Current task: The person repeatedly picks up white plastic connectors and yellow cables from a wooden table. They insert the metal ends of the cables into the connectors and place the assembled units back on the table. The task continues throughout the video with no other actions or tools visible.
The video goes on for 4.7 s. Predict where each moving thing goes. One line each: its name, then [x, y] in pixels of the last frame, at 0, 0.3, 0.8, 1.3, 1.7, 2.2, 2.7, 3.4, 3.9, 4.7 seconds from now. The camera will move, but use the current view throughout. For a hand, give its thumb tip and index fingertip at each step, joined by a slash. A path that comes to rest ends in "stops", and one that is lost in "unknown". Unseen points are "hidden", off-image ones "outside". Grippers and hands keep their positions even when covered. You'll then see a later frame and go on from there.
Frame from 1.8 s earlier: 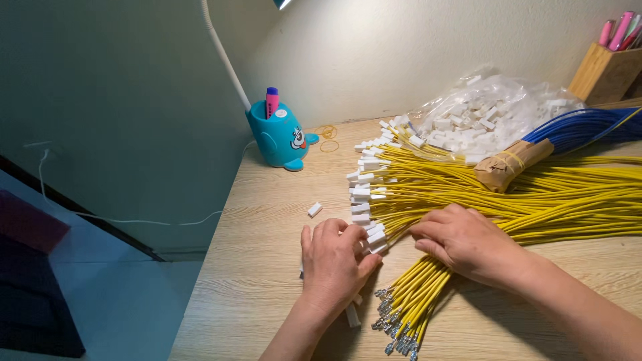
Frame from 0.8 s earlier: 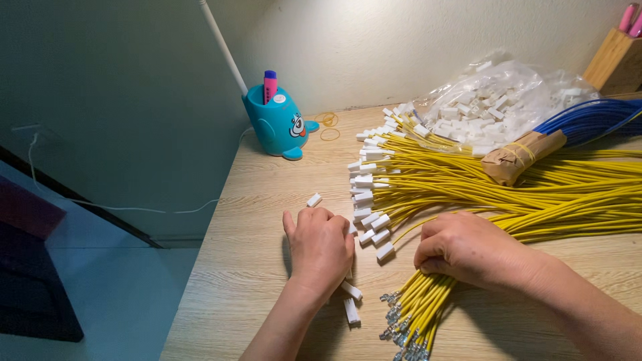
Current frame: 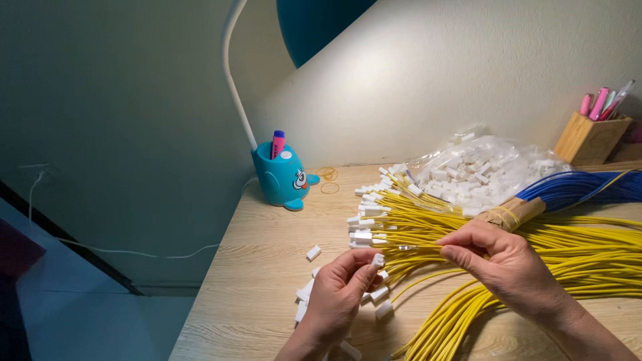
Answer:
white plastic connector: [378, 261] [386, 270] [387, 277] [393, 281] [396, 281] [398, 286] [399, 290] hidden hidden hidden
yellow cable with metal terminal: [439, 247] [440, 260] [433, 270] [432, 275] [423, 281] [418, 284] [413, 291] hidden hidden hidden
yellow cable with metal terminal: hidden hidden hidden hidden hidden hidden hidden [416, 344] [415, 306] [428, 268]
left hand: [377, 266]/[383, 255] [377, 270]/[390, 264] [378, 271]/[388, 273] [382, 273]/[396, 274] [387, 277]/[398, 277] [391, 281]/[400, 282] [392, 283]/[401, 285] [346, 296]/[344, 292] [351, 337]/[354, 330] [374, 268]/[376, 257]
right hand: [445, 252]/[439, 247] [445, 267]/[443, 259] [442, 276]/[435, 267] [438, 278]/[434, 272] [426, 286]/[422, 275] [421, 286]/[421, 282] [414, 292]/[414, 289] [413, 346]/[419, 341] [420, 310]/[422, 309] [435, 274]/[428, 270]

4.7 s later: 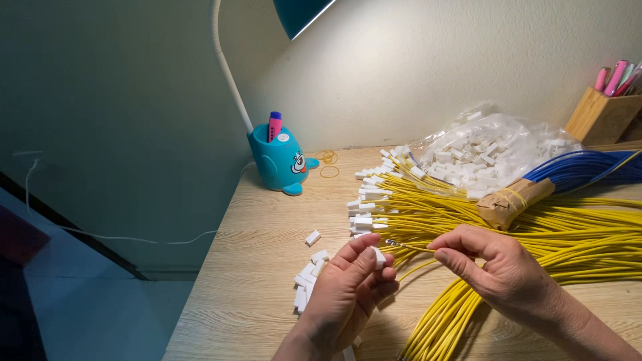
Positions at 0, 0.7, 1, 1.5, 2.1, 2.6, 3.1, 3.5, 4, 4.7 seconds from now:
white plastic connector: [378, 258] [382, 254] [385, 259] [386, 263] [385, 265] [393, 270] [390, 264] [372, 299] [372, 299] hidden
white plastic connector: [312, 238] [312, 238] [312, 238] [312, 238] [312, 238] [312, 238] [312, 238] [312, 238] [313, 237] [397, 297]
yellow cable with metal terminal: [431, 251] [441, 255] [443, 260] [442, 264] [438, 267] [427, 273] [417, 273] [416, 282] hidden hidden
left hand: [375, 251]/[377, 239] [384, 262]/[388, 245] [388, 269]/[384, 242] [388, 271]/[387, 243] [392, 272]/[390, 245] [402, 277]/[399, 251] [399, 274]/[399, 247] [303, 240]/[300, 227] [310, 242]/[310, 237] [394, 300]/[404, 295]
right hand: [438, 256]/[431, 252] [448, 259]/[444, 257] [451, 263]/[445, 261] [448, 267]/[444, 267] [441, 269]/[447, 270] [429, 273]/[436, 272] [420, 276]/[422, 275] [421, 284]/[415, 271] [425, 315]/[426, 315] [441, 316]/[443, 315]

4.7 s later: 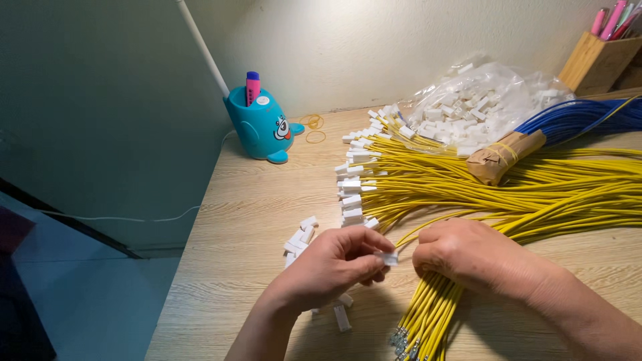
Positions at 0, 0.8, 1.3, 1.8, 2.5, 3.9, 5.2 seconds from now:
white plastic connector: [386, 258] [397, 270] [382, 240] [378, 233] [381, 238] [378, 227] hidden
yellow cable with metal terminal: [421, 275] [417, 280] [426, 264] [439, 220] [436, 222] [400, 223] hidden
left hand: [384, 261]/[393, 255] [391, 271]/[402, 267] [381, 245]/[386, 233] [374, 236]/[380, 225] [376, 240]/[388, 229] [373, 230]/[380, 214] [345, 256]/[337, 245]
right hand: [430, 274]/[433, 272] [424, 276]/[436, 272] [453, 266]/[448, 265] [444, 220]/[443, 225] [441, 226]/[439, 227] [404, 232]/[399, 220] [428, 293]/[439, 289]

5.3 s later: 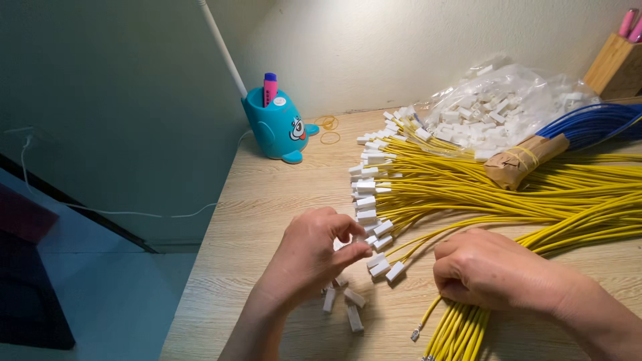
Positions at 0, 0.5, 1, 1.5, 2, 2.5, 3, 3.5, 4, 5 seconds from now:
white plastic connector: [342, 242] [387, 234] [389, 232] [390, 232] [397, 235] [402, 238] [386, 230] hidden hidden hidden
white plastic connector: [355, 297] [355, 297] [355, 297] [355, 297] [355, 297] [355, 297] [355, 297] hidden hidden [379, 220]
yellow cable with metal terminal: [439, 297] [434, 298] [446, 224] [446, 223] [437, 232] [424, 241] [417, 222] hidden hidden hidden
yellow cable with metal terminal: hidden hidden hidden hidden hidden hidden hidden [443, 313] [445, 302] [454, 223]
left hand: [372, 250]/[363, 245] [387, 234]/[391, 227] [387, 232]/[394, 225] [389, 233]/[396, 227] [397, 235]/[403, 228] [401, 238]/[405, 232] [352, 224]/[358, 206] [360, 309]/[365, 288] [361, 298]/[362, 297] [376, 216]/[369, 210]
right hand: [445, 285]/[457, 287] [441, 297]/[448, 291] [452, 228]/[441, 229] [454, 227]/[444, 225] [441, 238]/[438, 237] [428, 243]/[427, 245] [423, 229]/[414, 214] [451, 321]/[450, 316] [444, 306]/[458, 304] [458, 228]/[459, 230]

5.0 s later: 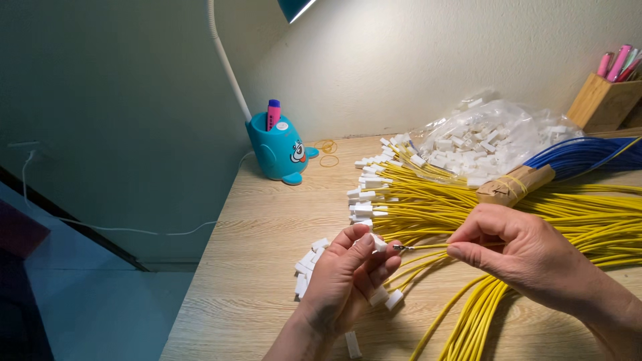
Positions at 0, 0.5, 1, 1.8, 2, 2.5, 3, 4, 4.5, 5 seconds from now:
white plastic connector: [376, 242] [385, 241] [385, 248] [389, 254] [388, 256] [393, 260] [399, 263] hidden hidden hidden
white plastic connector: [352, 344] [352, 344] [352, 344] [352, 344] [352, 344] [352, 344] [352, 344] [366, 286] [373, 255] [380, 247]
yellow cable with metal terminal: [447, 246] [447, 245] [449, 238] [450, 250] [451, 250] [447, 256] [418, 266] hidden hidden hidden
yellow cable with metal terminal: [447, 308] [447, 308] [447, 308] [447, 308] [447, 308] [447, 308] [447, 308] [415, 353] [444, 252] [445, 248]
left hand: [373, 238]/[366, 231] [378, 241]/[373, 238] [385, 247]/[383, 237] [387, 259]/[397, 242] [387, 259]/[389, 246] [392, 260]/[395, 250] [398, 262]/[397, 255] outside/[338, 344] [380, 266]/[383, 252] [376, 246]/[384, 237]
right hand: [452, 251]/[452, 253] [451, 251]/[453, 254] [453, 245]/[457, 248] [454, 254]/[452, 255] [456, 256]/[451, 254] [449, 258]/[452, 263] [422, 270]/[419, 268] [420, 348]/[425, 342] [448, 259]/[441, 255] [450, 255]/[448, 254]

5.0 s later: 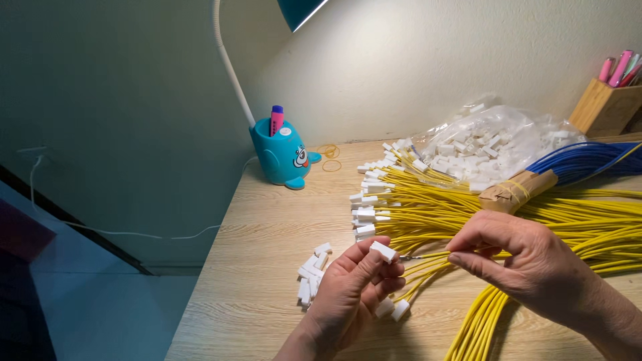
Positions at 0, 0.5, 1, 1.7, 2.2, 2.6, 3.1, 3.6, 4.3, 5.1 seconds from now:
white plastic connector: [383, 252] [382, 255] [386, 259] [393, 265] [398, 269] [396, 271] [395, 266] [396, 261] [395, 262] hidden
yellow cable with metal terminal: [447, 254] [444, 258] [438, 263] [429, 271] [417, 272] [416, 275] [417, 270] [421, 265] [414, 267] hidden
left hand: [379, 250]/[387, 242] [376, 250]/[377, 253] [379, 252]/[383, 262] [388, 254]/[390, 268] [391, 260]/[395, 262] [393, 264]/[394, 262] [387, 261]/[393, 257] [386, 257]/[394, 252] [392, 262]/[398, 255] [335, 328]/[329, 322]
right hand: [453, 260]/[451, 259] [450, 264]/[450, 263] [443, 267]/[445, 272] [431, 266]/[453, 282] [419, 273]/[418, 273] [416, 274]/[425, 282] [419, 273]/[417, 272] [421, 268]/[424, 268] [415, 270]/[414, 266] outside/[449, 360]

